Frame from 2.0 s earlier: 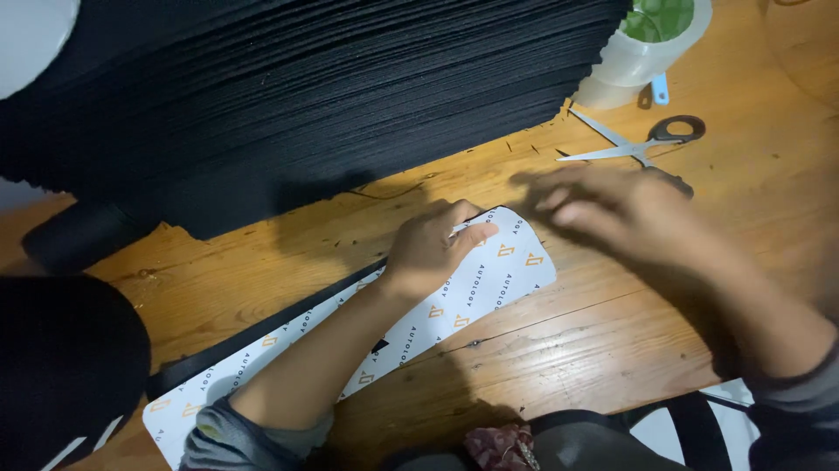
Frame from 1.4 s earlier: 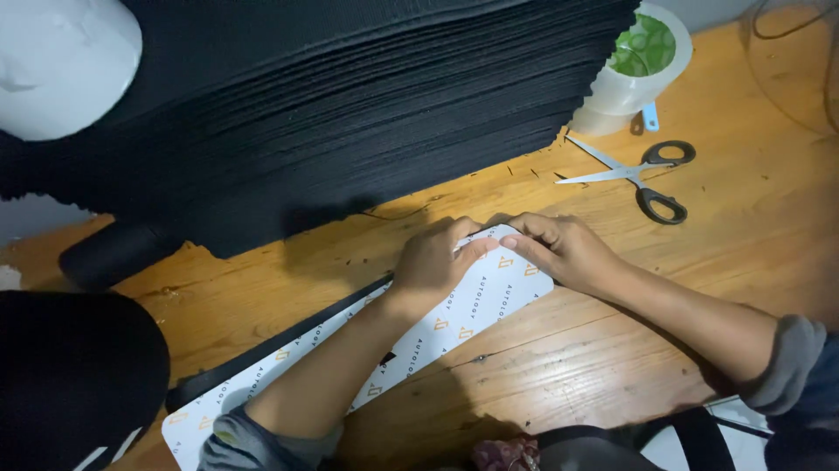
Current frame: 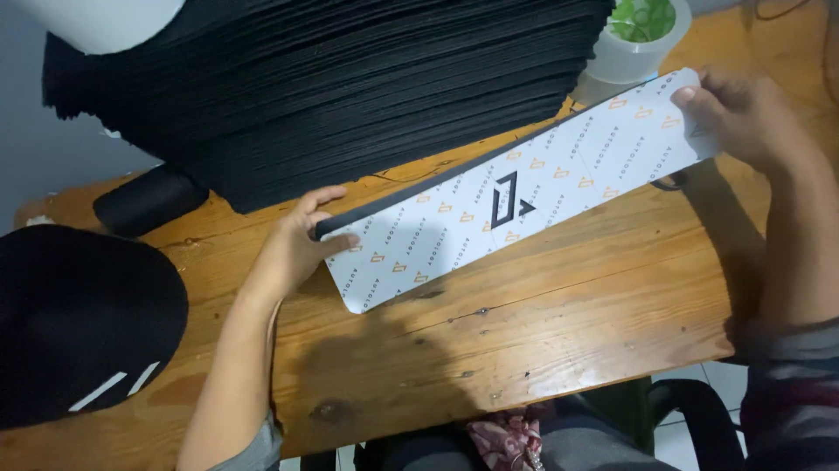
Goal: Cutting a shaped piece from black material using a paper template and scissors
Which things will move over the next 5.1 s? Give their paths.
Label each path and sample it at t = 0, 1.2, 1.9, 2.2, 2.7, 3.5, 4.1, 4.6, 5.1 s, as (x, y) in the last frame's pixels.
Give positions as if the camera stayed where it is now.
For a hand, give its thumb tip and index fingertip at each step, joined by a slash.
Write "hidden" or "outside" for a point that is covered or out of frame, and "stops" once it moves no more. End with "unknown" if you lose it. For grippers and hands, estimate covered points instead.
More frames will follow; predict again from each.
white printed paper template: (511, 199) (491, 174) (487, 179) (474, 185) (448, 189) (454, 197) (474, 185) (477, 187) (481, 189)
black fabric strip: (459, 171) (624, 97) (625, 102) (610, 117) (599, 115) (601, 117) (631, 109) (637, 103) (636, 99)
left hand: (362, 243)/(348, 192) (319, 228)/(294, 252) (314, 228)/(289, 251) (294, 224)/(287, 226) (263, 215)/(265, 208) (262, 214)/(267, 210) (279, 214)/(273, 225) (286, 219)/(278, 226) (287, 223)/(276, 230)
right hand: (684, 93)/(679, 109) (679, 131)/(674, 138) (670, 134)/(669, 133) (660, 141)/(655, 136) (632, 141)/(623, 145) (647, 128)/(647, 123) (669, 117)/(680, 125) (668, 113)/(681, 118) (667, 110)/(678, 119)

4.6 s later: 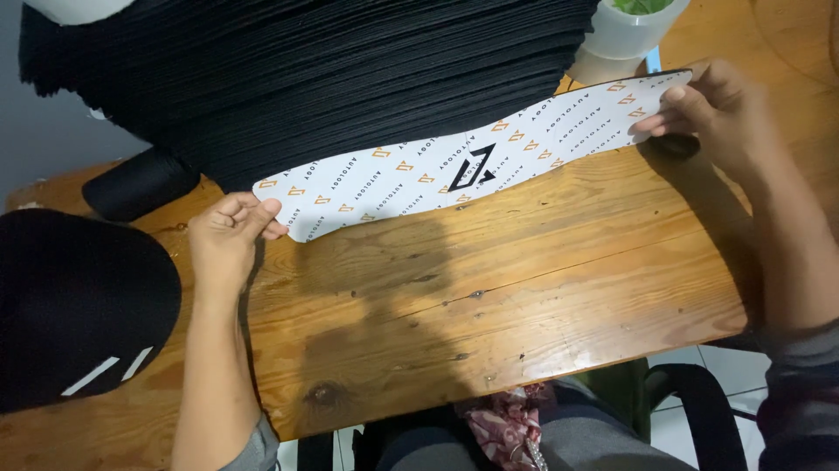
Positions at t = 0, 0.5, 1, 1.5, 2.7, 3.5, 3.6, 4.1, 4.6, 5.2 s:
white printed paper template: (472, 167) (476, 169) (480, 172) (475, 162) (459, 155) (441, 169) (436, 172) (425, 175) (412, 175) (424, 181)
black fabric strip: (636, 76) (630, 74) (631, 73) (634, 74) (635, 48) (577, 52) (574, 55) (617, 70) (458, 150) (554, 113)
left hand: (277, 202)/(270, 209) (278, 206)/(267, 212) (281, 204)/(270, 212) (278, 206)/(270, 215) (265, 195)/(255, 199) (246, 193)/(252, 203) (239, 194)/(243, 200) (229, 191)/(227, 195) (216, 191)/(212, 207) (224, 193)/(218, 201)
right hand: (667, 89)/(681, 94) (667, 86)/(678, 95) (668, 88)/(678, 95) (672, 87)/(678, 93) (656, 87)/(657, 94) (630, 109)/(633, 122) (627, 108)/(628, 121) (624, 126)/(640, 142) (631, 131)/(616, 119) (633, 128)/(633, 133)

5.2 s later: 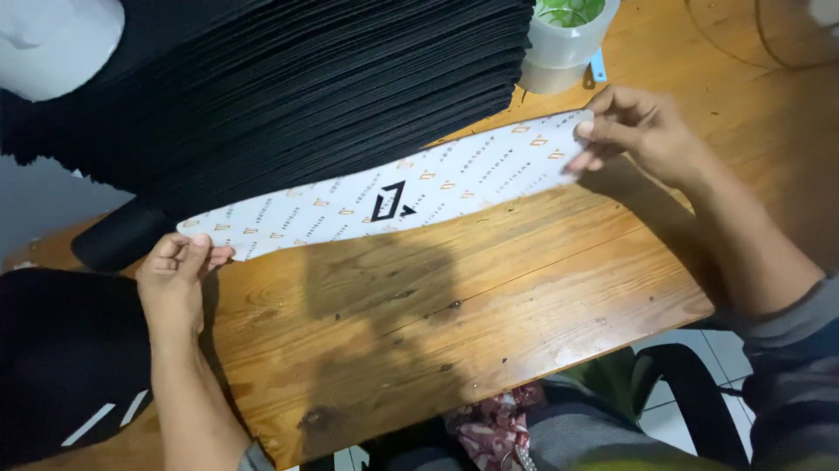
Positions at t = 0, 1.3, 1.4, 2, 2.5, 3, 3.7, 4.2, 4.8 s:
white printed paper template: (391, 201) (415, 229) (413, 225) (401, 228) (399, 209) (404, 186) (401, 224) (393, 222) (393, 222)
black fabric strip: (478, 131) (599, 184) (597, 179) (464, 302) (550, 232) (539, 233) (539, 233) (539, 233) (539, 266)
left hand: (204, 233)/(199, 241) (250, 259)/(251, 248) (249, 256)/(246, 244) (202, 244)/(194, 236) (211, 240)/(199, 233) (221, 238)/(213, 235) (212, 244)/(191, 235) (266, 248)/(213, 204) (500, 313)/(504, 250)
right hand: (577, 131)/(579, 136) (584, 154)/(602, 152) (589, 136)/(611, 144) (589, 149)/(571, 159) (550, 174)/(529, 172) (628, 82)/(566, 86) (581, 125)/(585, 116) (586, 152)/(572, 106) (586, 124)/(575, 107)

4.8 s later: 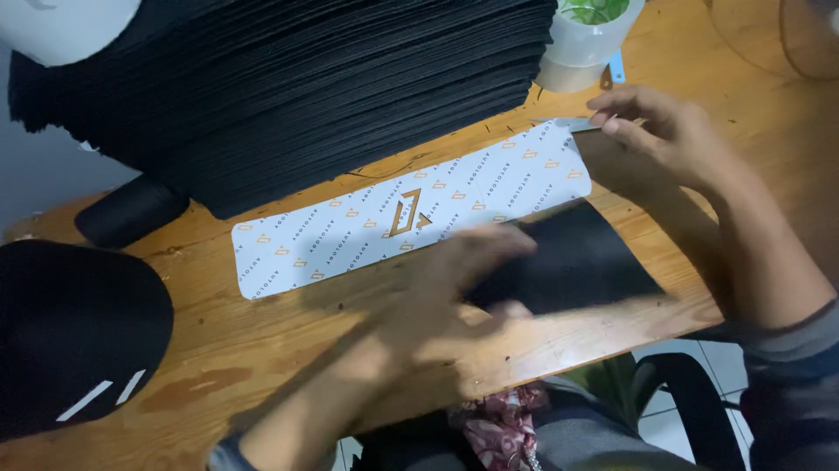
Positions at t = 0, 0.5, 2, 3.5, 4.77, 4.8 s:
black fabric strip: (564, 264) (412, 184) (425, 220) (422, 223) (362, 237) (363, 239)
left hand: (515, 311)/(522, 248) (381, 208)/(362, 162) (299, 251)/(309, 226) (288, 229)/(280, 226) (464, 264)/(472, 219) (463, 265)/(471, 218)
right hand: (607, 126)/(596, 109) (475, 204)/(449, 159) (542, 146)/(547, 124) (544, 167)/(539, 136) (497, 205)/(510, 166) (495, 205)/(509, 166)

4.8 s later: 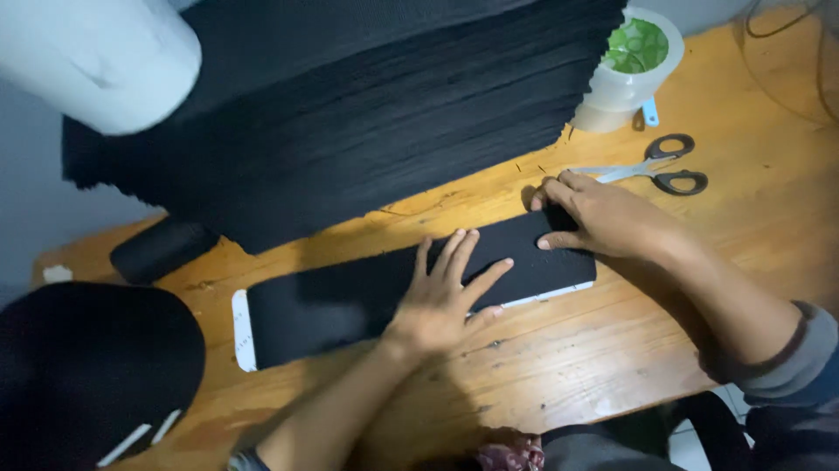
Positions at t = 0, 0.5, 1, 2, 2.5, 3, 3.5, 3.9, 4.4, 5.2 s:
black fabric strip: (404, 287) (397, 285) (401, 286) (395, 290) (395, 290) (395, 290) (400, 278) (393, 281) (381, 272) (475, 331)
light blue brush: (650, 111) (650, 111) (650, 111) (731, 46) (584, 175) (568, 178) (646, 143) (650, 150) (670, 143) (670, 143)
left hand: (500, 310)/(509, 263) (499, 305)/(503, 253) (500, 301)/(504, 251) (495, 304)/(502, 255) (492, 302)/(489, 255) (492, 300)/(498, 254) (499, 263)/(489, 213) (480, 256)/(474, 237) (469, 245)/(453, 223) (472, 297)/(433, 220)
right hand: (533, 249)/(546, 209) (539, 241)/(542, 201) (537, 233)/(541, 202) (748, 88)/(808, 50) (616, 183)/(606, 184) (602, 186)/(584, 168) (660, 154)/(658, 136) (661, 170)/(657, 145) (548, 231)/(551, 220) (549, 214)/(535, 199)

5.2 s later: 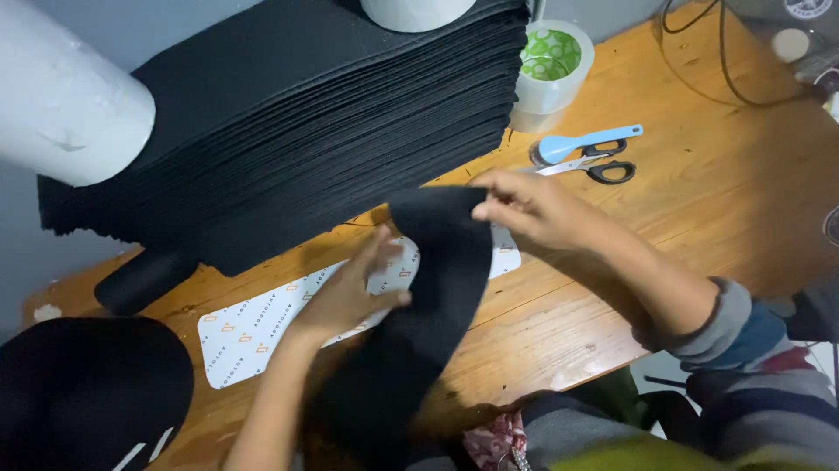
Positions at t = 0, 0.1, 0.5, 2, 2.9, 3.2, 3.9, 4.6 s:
black-handled scissors: (579, 162) (579, 162) (579, 162) (581, 187) (425, 119) (408, 185) (389, 217) (377, 216)
black fabric strip: (422, 321) (406, 335) (404, 333) (371, 340) (337, 346) stops
left hand: (420, 291)/(386, 226) (426, 269)/(406, 206) (429, 242)/(410, 225) (378, 238)/(373, 222) (340, 239)/(336, 211) (369, 254)/(349, 215) (303, 230)/(292, 207) (304, 228)/(300, 212)
right hand: (478, 211)/(466, 199) (455, 231)/(444, 217) (456, 231)/(462, 216) (616, 186)/(611, 181) (411, 201)/(398, 179) (399, 206)/(413, 195) (413, 290)/(432, 245) (423, 284)/(447, 239)

